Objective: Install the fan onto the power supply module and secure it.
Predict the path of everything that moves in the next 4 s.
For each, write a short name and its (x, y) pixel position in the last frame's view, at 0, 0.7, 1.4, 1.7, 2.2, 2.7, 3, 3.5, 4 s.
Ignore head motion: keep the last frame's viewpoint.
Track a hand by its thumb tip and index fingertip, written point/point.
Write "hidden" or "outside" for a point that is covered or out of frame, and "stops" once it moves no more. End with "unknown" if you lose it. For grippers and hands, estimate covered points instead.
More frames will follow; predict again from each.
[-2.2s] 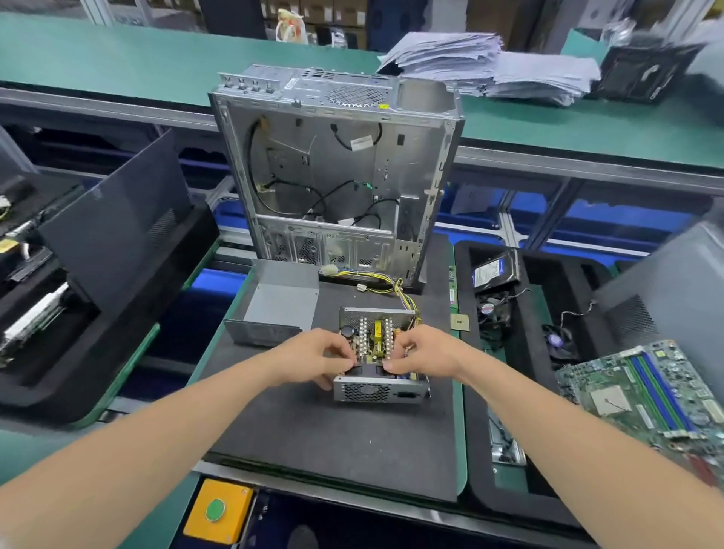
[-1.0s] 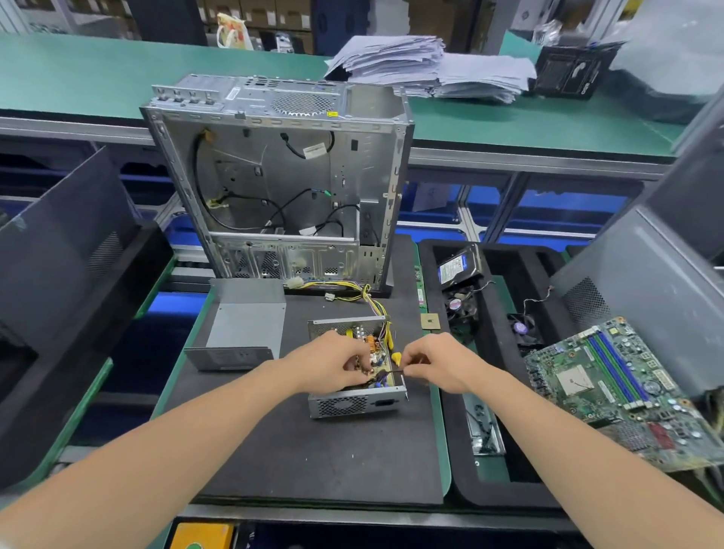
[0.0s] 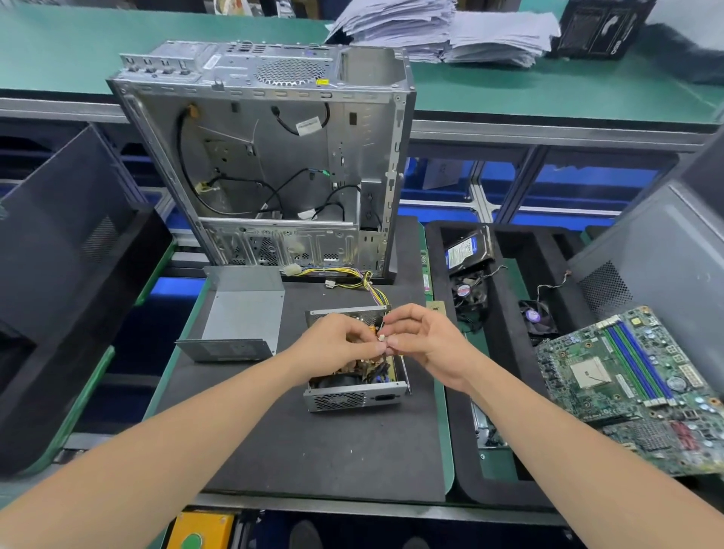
left hand: (389, 344)/(381, 354) (384, 363)/(378, 359) (363, 348)/(388, 366) (363, 353)/(389, 372) (361, 340)/(374, 350) (359, 333)/(373, 320) (358, 333)/(370, 327) stops
right hand: (387, 343)/(384, 322) (389, 338)/(383, 337) (403, 382)/(403, 378) (400, 378)/(399, 373) (395, 374)/(394, 371) (389, 380)/(390, 372) (395, 385)/(390, 377) (393, 385)/(391, 377) (399, 387)/(393, 380)

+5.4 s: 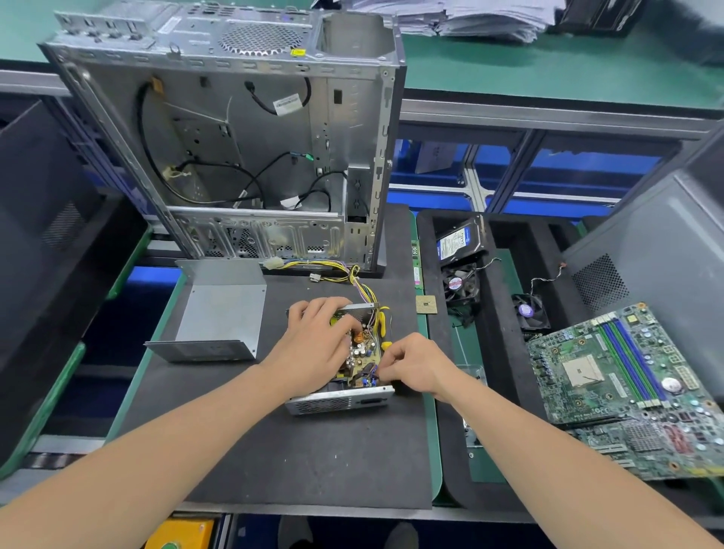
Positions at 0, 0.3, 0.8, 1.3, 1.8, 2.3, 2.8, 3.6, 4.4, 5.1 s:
gray metal power supply unit: (342, 366) (341, 363) (338, 360) (331, 360) (333, 380) (333, 377) (330, 359) (324, 331) (314, 329) (314, 329)
yellow-handled screwdriver: (386, 342) (386, 342) (385, 343) (399, 331) (392, 368) (410, 348) (363, 302) (391, 339) (379, 324) (379, 324)
black power supply fan: hidden (325, 386) (316, 377) (307, 369) (302, 393) (301, 387) (299, 364) (301, 317) stops
left hand: (344, 335)/(355, 330) (322, 329)/(334, 328) (329, 401)/(324, 376) (313, 334)/(314, 341) (311, 356)/(314, 359) (311, 351)/(313, 356) (309, 321)/(281, 343) (309, 280)/(313, 287) (467, 346)/(490, 335) (446, 385)/(455, 351)
right hand: (381, 379)/(380, 379) (397, 360)/(391, 359) (378, 334)/(398, 323) (387, 312)/(392, 314) (346, 321)/(354, 330) (370, 325)/(384, 323) (342, 315)/(355, 319) (377, 319)/(377, 315) (519, 375)/(517, 369) (494, 413)/(479, 409)

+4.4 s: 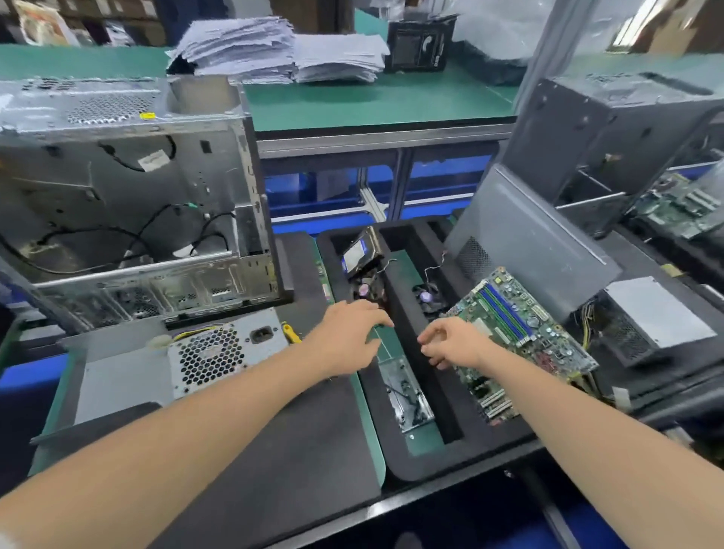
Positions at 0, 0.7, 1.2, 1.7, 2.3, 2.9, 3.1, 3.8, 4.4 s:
small silver screw: hidden hidden hidden hidden hidden (409, 339) (409, 334) (409, 321) (396, 334)
left hand: (375, 337)/(392, 323) (371, 380)/(373, 348) (366, 378)/(359, 348) stops
right hand: (427, 351)/(425, 346) (419, 391)/(407, 392) (419, 394)/(409, 397) (417, 389)/(411, 386) (407, 378)/(403, 372) (414, 344)/(408, 332) (416, 339)/(408, 323) (407, 308)/(409, 308) (401, 333)/(398, 334)

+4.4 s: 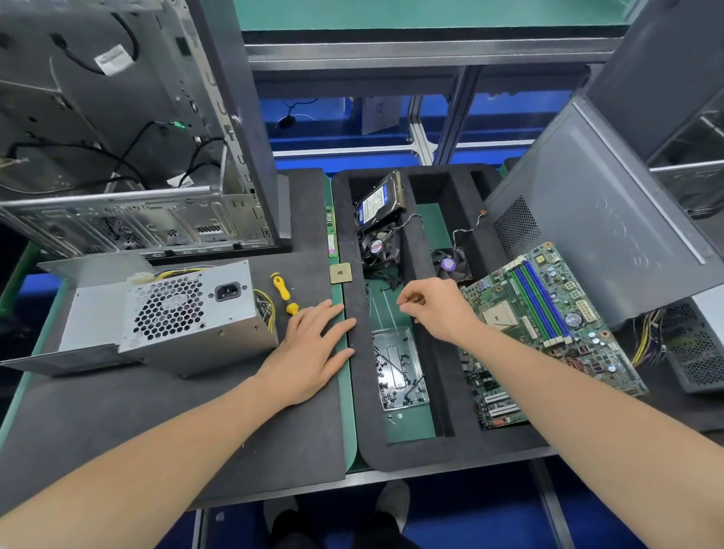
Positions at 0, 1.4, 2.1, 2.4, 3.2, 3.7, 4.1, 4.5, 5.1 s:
gray metal power supply unit: (198, 317) (198, 317) (198, 317) (184, 324) (182, 324) (174, 324) (182, 323) stops
black power supply fan: (170, 307) (170, 307) (174, 306) (176, 306) (181, 304) (176, 304) (182, 307) (190, 306) (188, 307)
small silver screw: (399, 304) hidden (293, 229) (238, 251) (203, 261) (211, 263) stops
left hand: (349, 348)/(350, 320) (340, 339)/(348, 319) (215, 226)/(238, 213) (210, 259)/(219, 268) (193, 270)/(193, 280) (195, 267)/(191, 280) (203, 268)/(206, 286) (199, 273)/(218, 289) (195, 276)/(217, 287)
right hand: (405, 304)/(401, 305) (406, 329)/(396, 325) (302, 235)/(299, 230) (250, 250)/(245, 253) (208, 261)/(207, 260) (214, 263)/(214, 262) stops

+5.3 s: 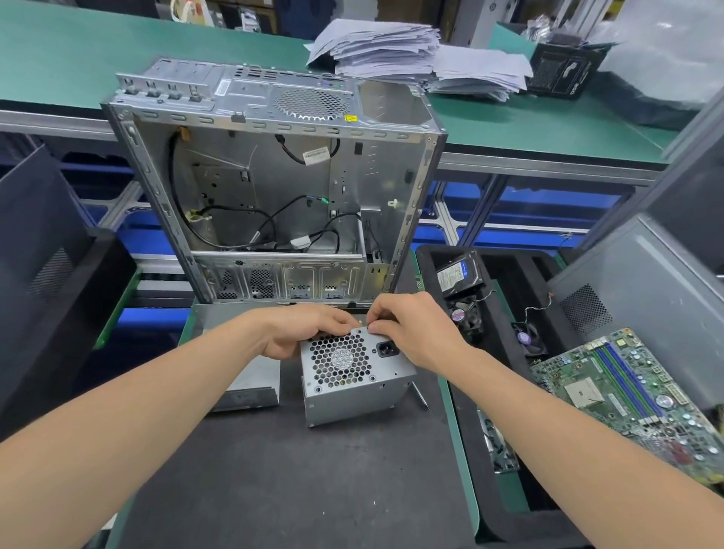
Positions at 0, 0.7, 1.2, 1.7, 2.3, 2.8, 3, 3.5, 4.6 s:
left hand: (350, 332)/(366, 337) (348, 337)/(340, 334) (347, 338)/(339, 338) (350, 335)/(360, 342) (350, 336)/(343, 339) (347, 338)/(357, 346) (347, 338)/(355, 346) (348, 337)/(348, 342) (361, 328)/(352, 327)
right hand: (371, 324)/(370, 323) (364, 321)/(351, 320) (354, 329)/(355, 321) (359, 327)/(360, 322) (360, 328)/(357, 326) (361, 327)/(360, 325) (359, 329)/(355, 326) (357, 332)/(356, 328) (398, 354)/(401, 350)

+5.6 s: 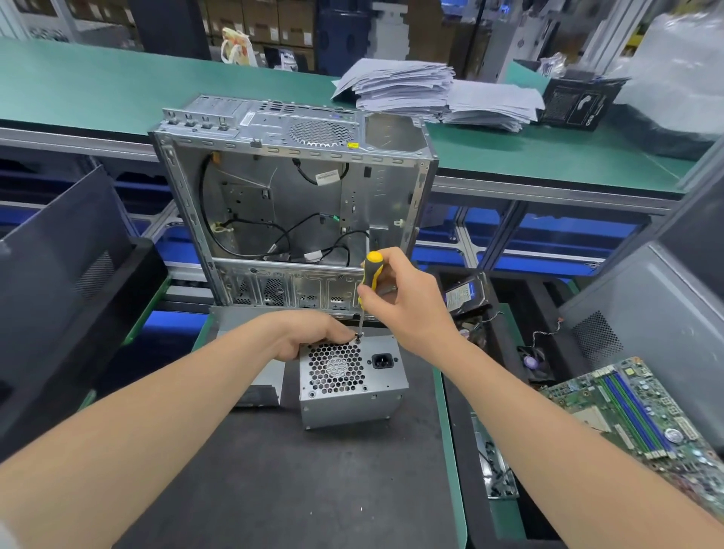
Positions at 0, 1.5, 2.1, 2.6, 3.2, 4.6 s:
yellow-handled screwdriver: (368, 289) (360, 287) (357, 295) (357, 299) (356, 302) (359, 306)
right hand: (360, 288)/(367, 271) (357, 291)/(352, 262) (356, 303)/(345, 276) (340, 273)/(363, 270) (367, 297)/(350, 304) (336, 279)/(360, 276)

